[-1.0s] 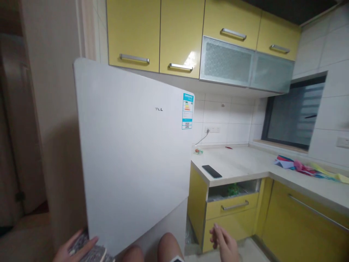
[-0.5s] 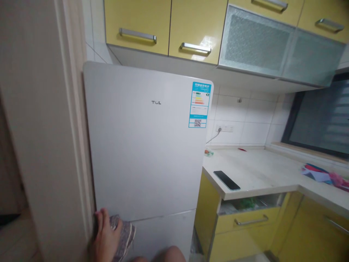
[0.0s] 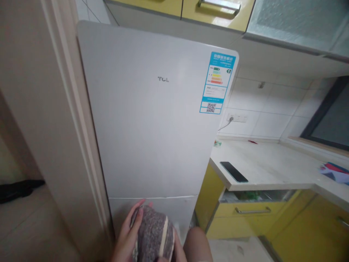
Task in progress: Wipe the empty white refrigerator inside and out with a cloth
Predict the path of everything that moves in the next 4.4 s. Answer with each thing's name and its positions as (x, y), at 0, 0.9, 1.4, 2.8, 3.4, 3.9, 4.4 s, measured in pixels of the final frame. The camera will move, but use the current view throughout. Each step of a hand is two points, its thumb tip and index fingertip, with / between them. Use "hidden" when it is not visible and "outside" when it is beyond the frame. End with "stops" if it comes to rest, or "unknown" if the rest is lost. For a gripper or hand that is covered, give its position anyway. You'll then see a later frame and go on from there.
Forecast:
gray-brown patterned cloth: (153, 234) (160, 222) (160, 238) (163, 240) (155, 226) (150, 232) (147, 219)
left hand: (139, 206)/(142, 200) (156, 217)/(156, 212) (160, 236)/(161, 216) (147, 224)/(155, 223) (145, 212)/(138, 214) (135, 210)/(126, 215) (133, 193)/(122, 192)

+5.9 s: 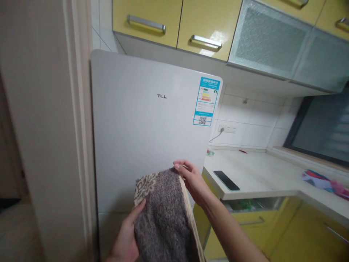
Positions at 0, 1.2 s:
left hand: (151, 202)/(157, 194) (157, 211)/(150, 196)
right hand: (174, 164)/(173, 167) (177, 210)/(180, 183)

